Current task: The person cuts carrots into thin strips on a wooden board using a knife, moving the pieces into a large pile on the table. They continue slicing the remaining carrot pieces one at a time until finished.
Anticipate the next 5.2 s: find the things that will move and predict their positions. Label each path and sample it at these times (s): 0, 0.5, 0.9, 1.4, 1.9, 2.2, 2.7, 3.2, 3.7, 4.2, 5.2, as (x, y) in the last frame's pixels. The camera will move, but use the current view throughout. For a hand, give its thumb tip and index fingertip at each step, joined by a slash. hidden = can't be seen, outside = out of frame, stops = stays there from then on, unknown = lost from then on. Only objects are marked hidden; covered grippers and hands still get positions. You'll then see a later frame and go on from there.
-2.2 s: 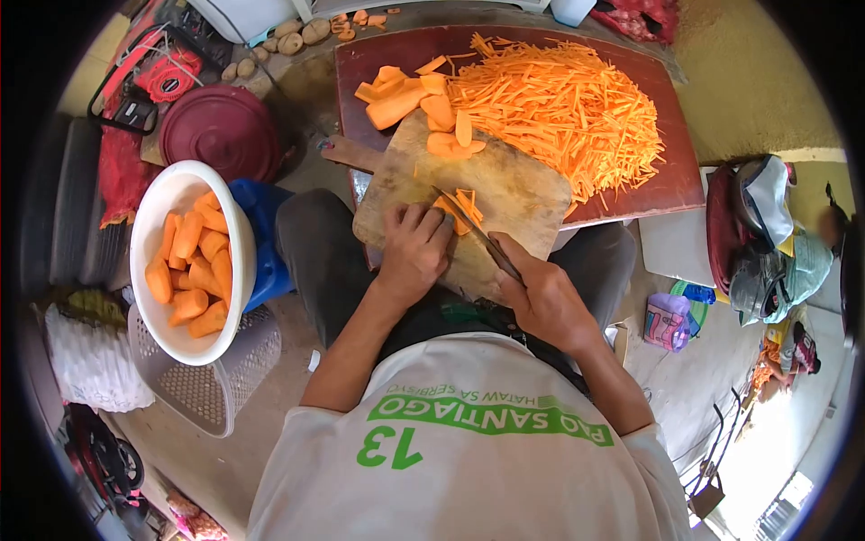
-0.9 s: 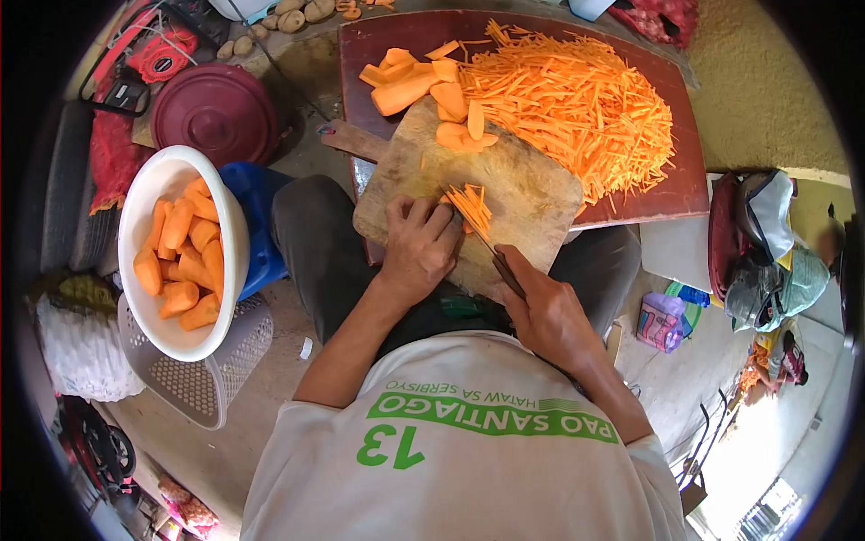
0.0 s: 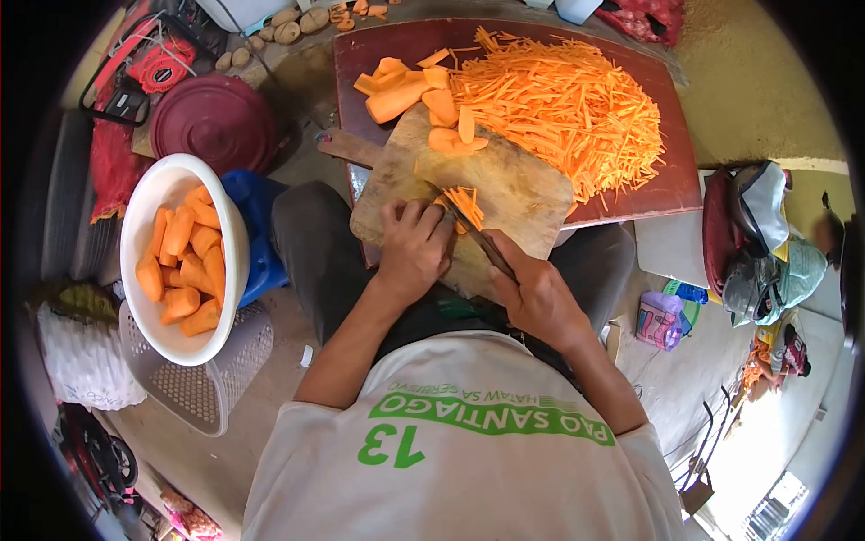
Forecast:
cleaver knife with striped blade: (476, 233) (479, 236) (477, 241) (500, 182) (518, 169) (531, 183) stops
left hand: (448, 237)/(452, 218) (443, 237)/(448, 218) (440, 246)/(441, 224) (430, 236)/(403, 248) (494, 275)/(460, 282) (527, 317)/(493, 321) (535, 344)/(506, 357) (520, 333)/(531, 331) (529, 337)/(522, 329) (520, 340)/(516, 338) (501, 351)/(497, 336)
right hand: (494, 276)/(492, 233) (499, 287)/(496, 244) (498, 292)/(494, 251) (547, 267)/(553, 212) (531, 234)/(531, 199) (519, 334)/(517, 299) (534, 361)/(536, 320) (530, 346)/(541, 316) (525, 351)/(535, 321) (535, 340)/(544, 332) (521, 353)/(523, 351)

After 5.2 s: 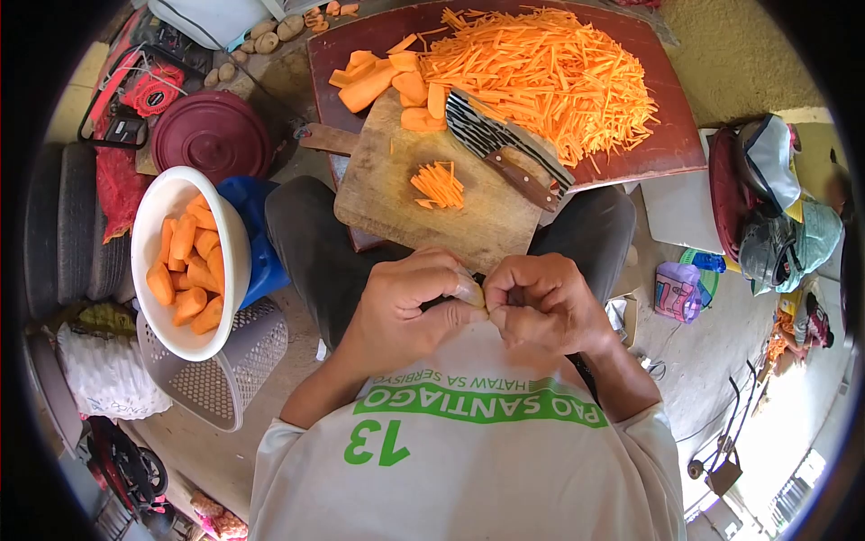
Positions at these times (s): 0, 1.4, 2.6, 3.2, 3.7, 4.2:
left hand: (475, 317)/(466, 301) (485, 290)/(485, 279) (482, 300)/(476, 292) (492, 305)/(486, 294) (493, 302)/(489, 288) (487, 299)/(480, 289)
right hand: (496, 319)/(496, 316) (485, 299)/(483, 287) (500, 305)/(490, 252) (507, 307)/(498, 245) (508, 306)/(504, 244) (494, 296)/(495, 247)

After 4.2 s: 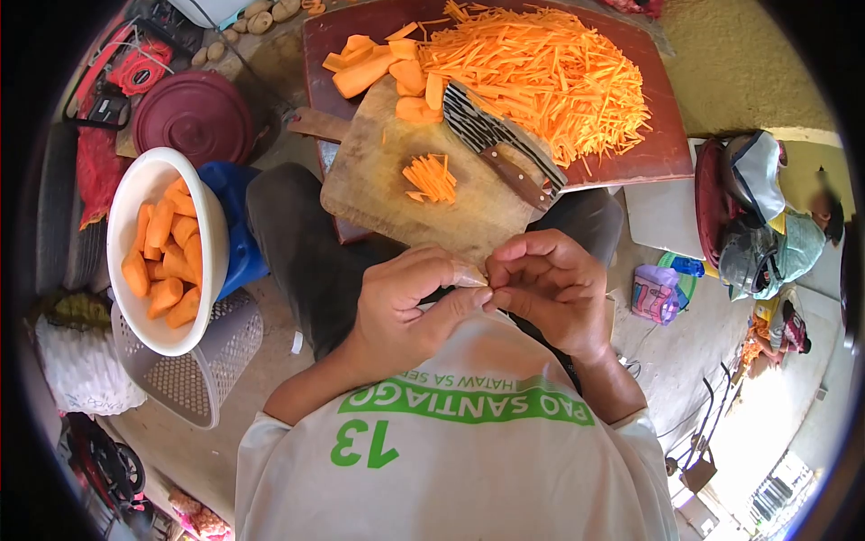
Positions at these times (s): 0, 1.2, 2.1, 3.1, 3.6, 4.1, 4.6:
cleaver knife with striped blade: (500, 145) (500, 145) (495, 137) (446, 217) (587, 105) (614, 99) (519, 157)
left hand: (487, 299)/(480, 288) (481, 320)/(476, 313) (394, 269)/(412, 262) (380, 217)/(378, 208) (383, 232)/(386, 216) (387, 226)/(389, 217) (404, 189)/(406, 179)
right hand: (493, 296)/(497, 246) (482, 320)/(485, 307) (512, 198)/(509, 156) (482, 253)/(472, 223) (612, 123)/(612, 111) (641, 117)/(626, 111) (546, 185)/(542, 160)

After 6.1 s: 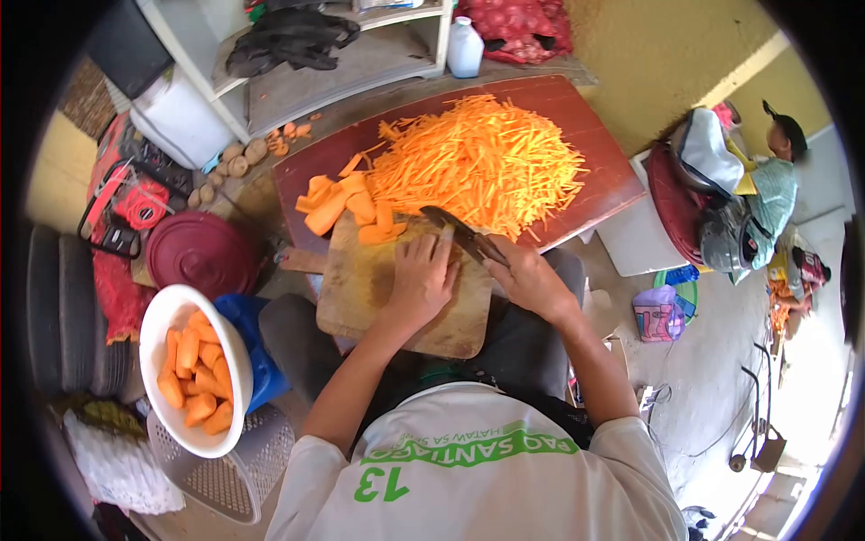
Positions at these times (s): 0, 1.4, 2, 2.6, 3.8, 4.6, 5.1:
cleaver knife with striped blade: (466, 237) (461, 246) (436, 269) (415, 277) (415, 277) (415, 277) (436, 268)
flat carrot slice: (384, 216) (404, 264) (384, 279) (384, 279) (384, 279) (384, 279) (399, 276)
left hand: (453, 265)/(452, 237) (396, 300)/(401, 279) (379, 324)/(364, 315) (403, 340)/(389, 335) (419, 359)/(402, 352) (416, 348)/(405, 340) (398, 294)/(396, 269)
right hand: (488, 264)/(488, 242) (484, 272)/(483, 245) (459, 311)/(452, 277) (410, 340)/(403, 326) (413, 353)/(413, 351) (426, 340)/(419, 343) (461, 308)/(441, 275)

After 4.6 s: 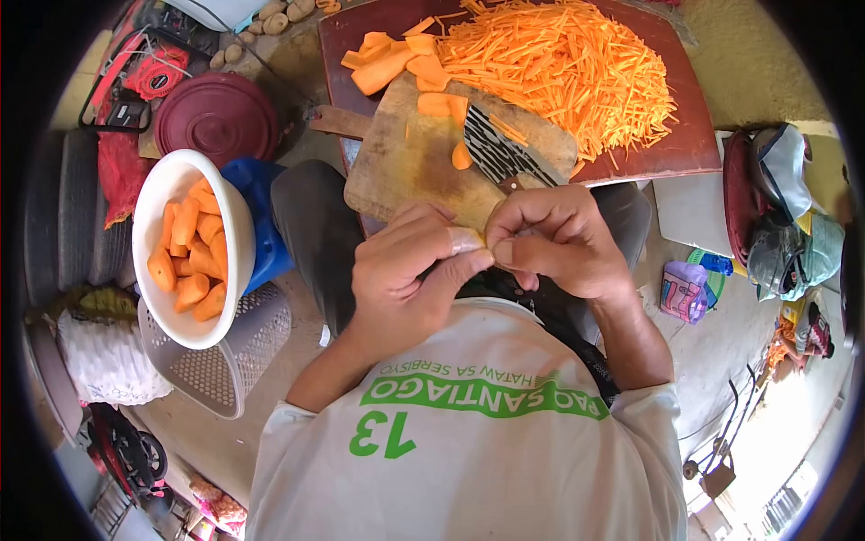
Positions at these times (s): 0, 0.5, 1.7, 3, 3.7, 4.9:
cleaver knife with striped blade: (511, 160) (510, 160) (569, 153) (512, 174) (490, 187) (460, 168)
flat carrot slice: (461, 156) (464, 158) (481, 144) (475, 163) (456, 168) (453, 166)
left hand: (486, 255)/(475, 240) (453, 179)/(459, 149) (460, 123)/(474, 105) (462, 185)/(468, 164) (453, 211)/(467, 184) (457, 201)/(458, 182)
right hand: (501, 246)/(491, 248) (524, 214)/(512, 170) (587, 183)/(580, 161) (534, 211)/(530, 180) (520, 251)/(517, 208) (494, 215)/(486, 183)

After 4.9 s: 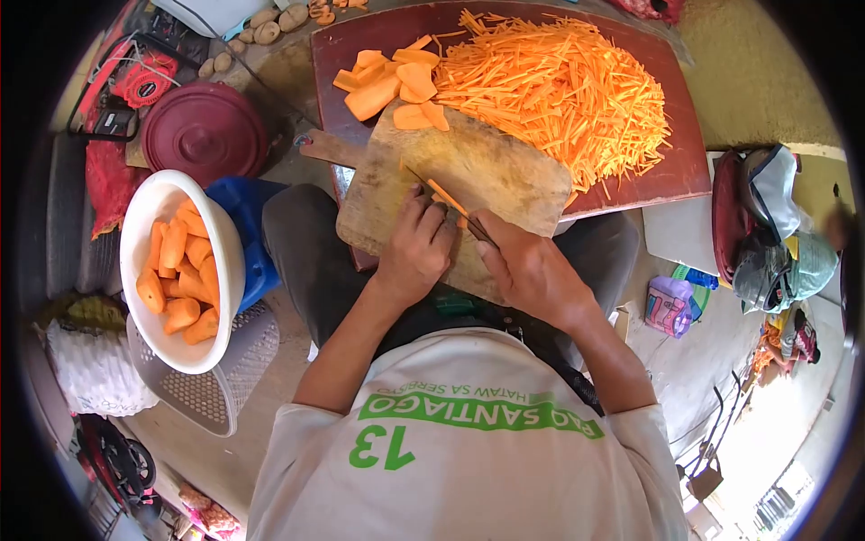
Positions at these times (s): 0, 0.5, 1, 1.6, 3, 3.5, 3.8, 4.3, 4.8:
cleaver knife with striped blade: (457, 212) (473, 237) (453, 216) (447, 213) (528, 182) (546, 175) (532, 197) (555, 214) (596, 178)
flat carrot slice: (449, 206) (452, 218) (451, 200) (451, 197) (501, 181) (539, 154) (527, 172) (536, 177) hidden
left hand: (451, 237)/(452, 218) (447, 231)/(449, 215) (444, 240)/(445, 229) (445, 234)/(441, 233) (402, 240)/(408, 235) (477, 253)/(482, 230) (497, 280)/(503, 249) (519, 191)/(525, 153) (578, 112)/(585, 76)
right hand: (488, 256)/(482, 224) (491, 269)/(485, 236) (482, 260)/(477, 229) (475, 255)/(471, 224) (553, 194)/(550, 178) (557, 221)/(565, 185) (527, 243)/(532, 210) (553, 256)/(544, 228) (594, 219)/(592, 195)

